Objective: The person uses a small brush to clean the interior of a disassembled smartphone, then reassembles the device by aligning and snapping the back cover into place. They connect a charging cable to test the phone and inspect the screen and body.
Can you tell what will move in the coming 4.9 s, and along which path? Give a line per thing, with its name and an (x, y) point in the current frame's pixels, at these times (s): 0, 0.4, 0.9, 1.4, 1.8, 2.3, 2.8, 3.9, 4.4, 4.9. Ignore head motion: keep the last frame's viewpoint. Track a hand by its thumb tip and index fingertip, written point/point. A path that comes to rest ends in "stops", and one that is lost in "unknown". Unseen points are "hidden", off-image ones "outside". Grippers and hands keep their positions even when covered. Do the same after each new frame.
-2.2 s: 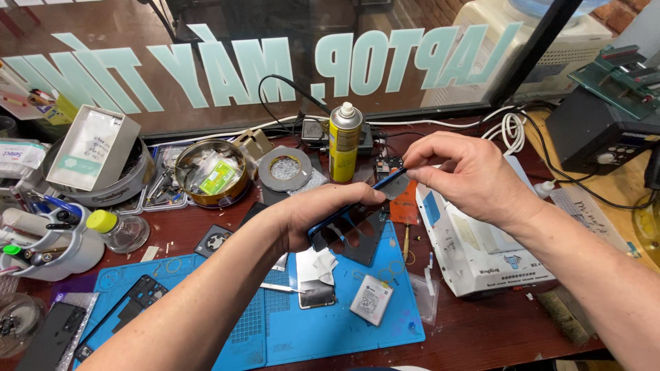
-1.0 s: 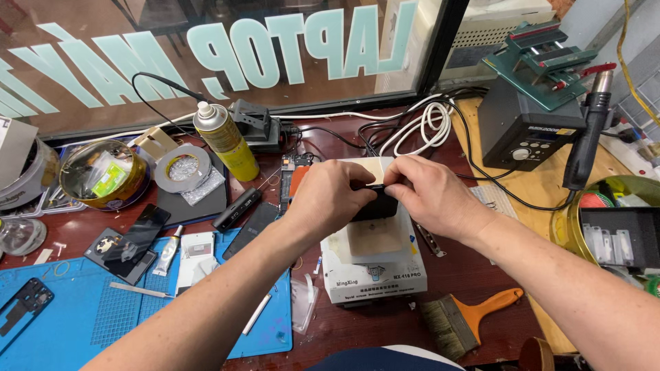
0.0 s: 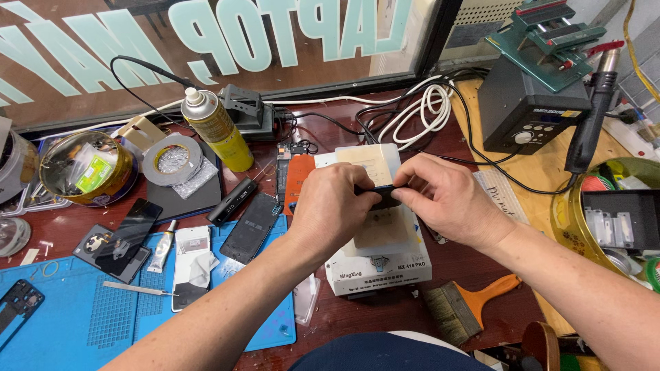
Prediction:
blue smartphone with open back: (369, 198) (375, 199) (345, 193) (350, 200) (349, 190) (349, 190) (352, 195) (352, 195) (352, 195) (366, 186)
small blue SIM tray: hidden hidden hidden hidden hidden hidden (359, 141) (371, 149) (372, 154) (394, 143)
left hand: (377, 198)/(370, 191) (378, 196)/(377, 190) (316, 155)/(316, 152) (332, 183)/(324, 190) (325, 181)/(324, 190) (322, 184)/(323, 189) (355, 144)/(348, 148) (367, 153)/(365, 145) (369, 159)/(365, 153) (366, 204)/(352, 168)
right hand: (398, 194)/(401, 184) (400, 193)/(402, 185) (392, 174)/(387, 164) (401, 183)/(394, 176) (395, 169)/(390, 166) (384, 168)/(380, 166) (371, 137)/(367, 132) (377, 157)/(365, 142) (377, 162)/(367, 148) (392, 145)/(396, 130)

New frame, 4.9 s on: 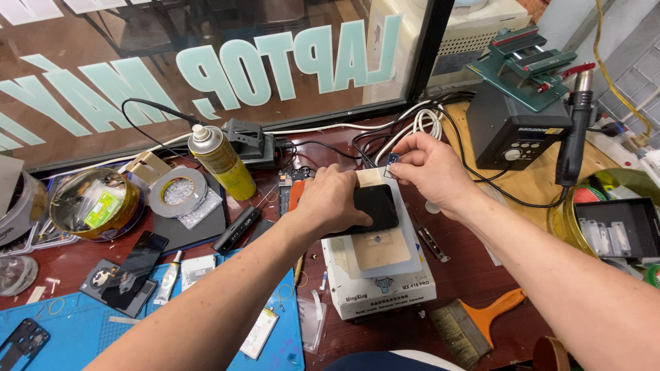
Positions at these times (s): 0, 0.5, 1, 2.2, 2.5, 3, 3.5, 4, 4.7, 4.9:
blue smartphone with open back: (366, 208) (375, 213) (377, 213) (385, 216) (385, 215) (392, 216) (389, 216) (382, 218) stops
small blue SIM tray: (391, 165) (390, 178) (388, 184) (389, 193) (388, 191) (389, 189) (389, 188) (388, 193) hidden hidden
left hand: (368, 225)/(352, 191) (368, 224)/(362, 192) (368, 219)/(358, 201) (384, 208)/(380, 200) (383, 209)/(381, 201) (383, 198)/(383, 195) (381, 195)/(380, 193) (376, 211)/(371, 203) stops
right hand: (389, 167)/(392, 153) (393, 182)/(391, 169) (393, 190)/(392, 178) (395, 195)/(396, 187) (392, 192)/(392, 187) (396, 194)/(393, 185) (395, 191)/(393, 183) (395, 195)/(393, 184) (396, 211)/(393, 200) (397, 212)/(395, 201)

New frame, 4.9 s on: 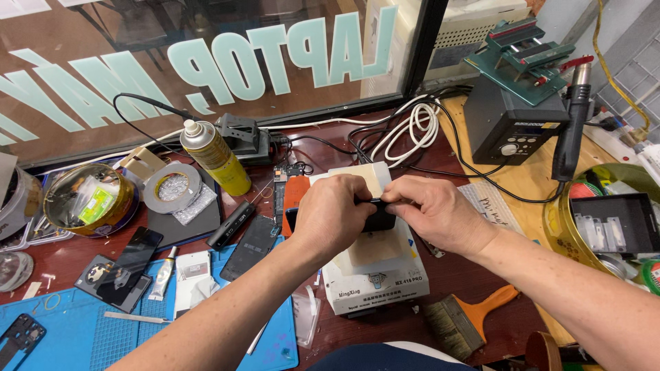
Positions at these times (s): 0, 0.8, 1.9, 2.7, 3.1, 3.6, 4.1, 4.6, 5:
blue smartphone with open back: (375, 216) (374, 215) (394, 155) (374, 160) (373, 167) (363, 170) (345, 179) (273, 188) (234, 162)
left hand: (371, 209)/(365, 199) (370, 212)/(365, 204) (375, 113)/(382, 114) (339, 111)/(357, 81) (334, 110)/(352, 95) (330, 129)/(339, 97) (307, 150)/(302, 113) (229, 159)/(234, 117) (216, 177)/(229, 166)
right hand: (391, 207)/(390, 197) (386, 210)/(380, 203) (402, 137)/(381, 135) (384, 139)/(360, 121) (379, 148)/(357, 132) (366, 149)/(339, 138) (334, 150)/(325, 183) (250, 154)/(257, 190) (248, 159)/(237, 167)

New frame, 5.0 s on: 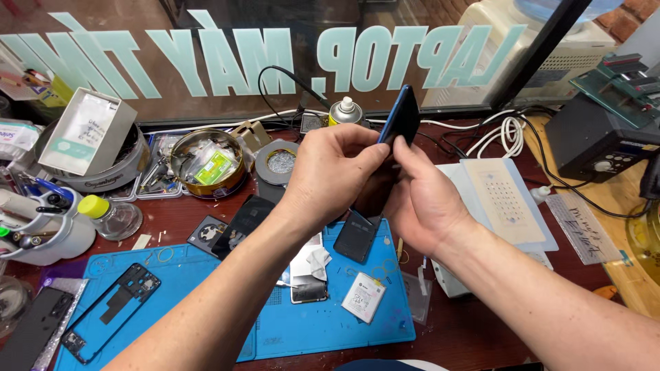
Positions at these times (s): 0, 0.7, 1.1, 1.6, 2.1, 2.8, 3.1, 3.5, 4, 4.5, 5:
blue smartphone with open back: (392, 139) (402, 174) (402, 178) (397, 176) (374, 172) (261, 181) (191, 183) (152, 188) (75, 199) outside outside
left hand: (386, 149)/(386, 142) (381, 169)/(386, 158) (396, 162)/(400, 152) (395, 160)/(388, 142) (362, 162)/(355, 154) (238, 176)/(237, 164) (174, 168)/(181, 156) (137, 170)/(139, 162) (59, 165)/(70, 154) outside outside
right hand: (405, 138)/(382, 146) (418, 165)/(415, 152) (411, 166)/(407, 155) (408, 161)/(411, 141) (384, 157)/(385, 144) (280, 164)/(282, 147) (198, 167)/(202, 146) (160, 170)/(162, 158) (69, 147)/(70, 115) outside outside

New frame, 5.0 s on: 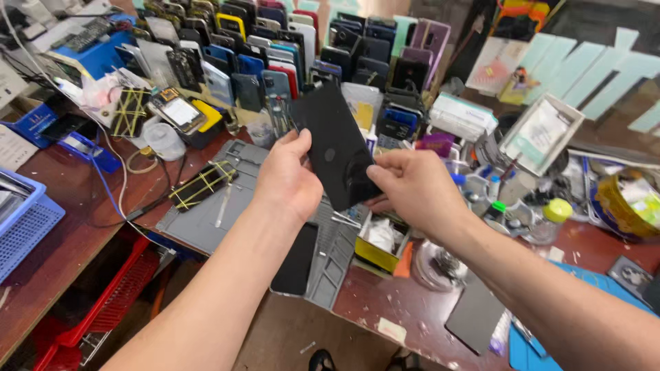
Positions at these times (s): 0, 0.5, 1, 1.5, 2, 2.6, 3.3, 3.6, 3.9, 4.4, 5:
blue smartphone with open back: (336, 146) (304, 146) (293, 127) (247, 122) (234, 100) (226, 36) (220, 64) (219, 68) (217, 71) (202, 58) (168, 64)
black multi-head charging cable: (137, 213) (137, 213) (137, 213) (177, 172) (125, 155) outside outside (14, 100) outside outside (13, 117)
left hand: (305, 128)/(315, 121) (277, 125)/(282, 121) (216, 190)/(187, 196) (223, 240)/(218, 211) (211, 160)/(213, 171) (161, 99)/(181, 109) (160, 101)/(168, 114) (166, 102)/(176, 119) (160, 92)/(173, 98) (159, 86)/(176, 96) (154, 94)/(167, 93)
right hand: (372, 166)/(363, 167) (306, 159)/(299, 152) (295, 135)/(292, 133) (246, 127)/(246, 127) (232, 100)/(236, 98) (221, 37)/(223, 40) (216, 60)/(219, 59) (215, 62)/(219, 63) (217, 62)/(217, 64) (199, 55)/(199, 60) (160, 80)/(166, 72)

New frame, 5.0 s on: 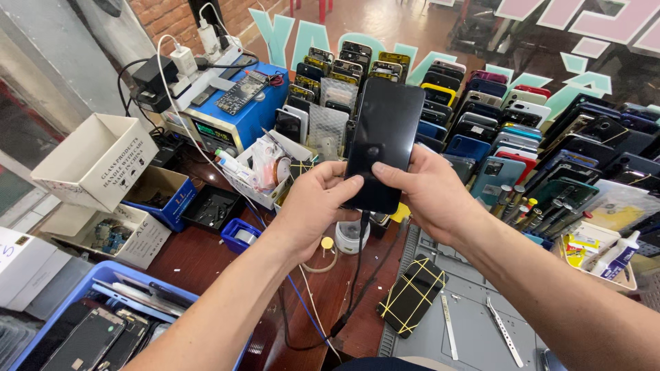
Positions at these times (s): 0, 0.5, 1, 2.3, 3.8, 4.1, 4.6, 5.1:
blue smartphone with open back: (383, 145) (337, 128) (351, 144) (348, 168) (345, 183) (355, 176) (328, 170) (324, 161)
black multi-head charging cable: (353, 289) (349, 285) (356, 295) (362, 309) (367, 304) (373, 307) (367, 303) (339, 303)
left hand: (361, 181)/(365, 175) (327, 167)/(336, 157) (337, 179)/(347, 173) (333, 169)/(338, 162) (334, 177)/(341, 168) (353, 183)/(345, 172) (310, 163)/(336, 168) (296, 149)/(343, 151)
right hand: (379, 166)/(372, 152) (372, 176)/(366, 180) (383, 191)/(375, 197) (377, 200)/(367, 199) (361, 210)/(350, 196) (358, 205)/(354, 190) (360, 194)/(357, 186) (374, 181)/(368, 172)

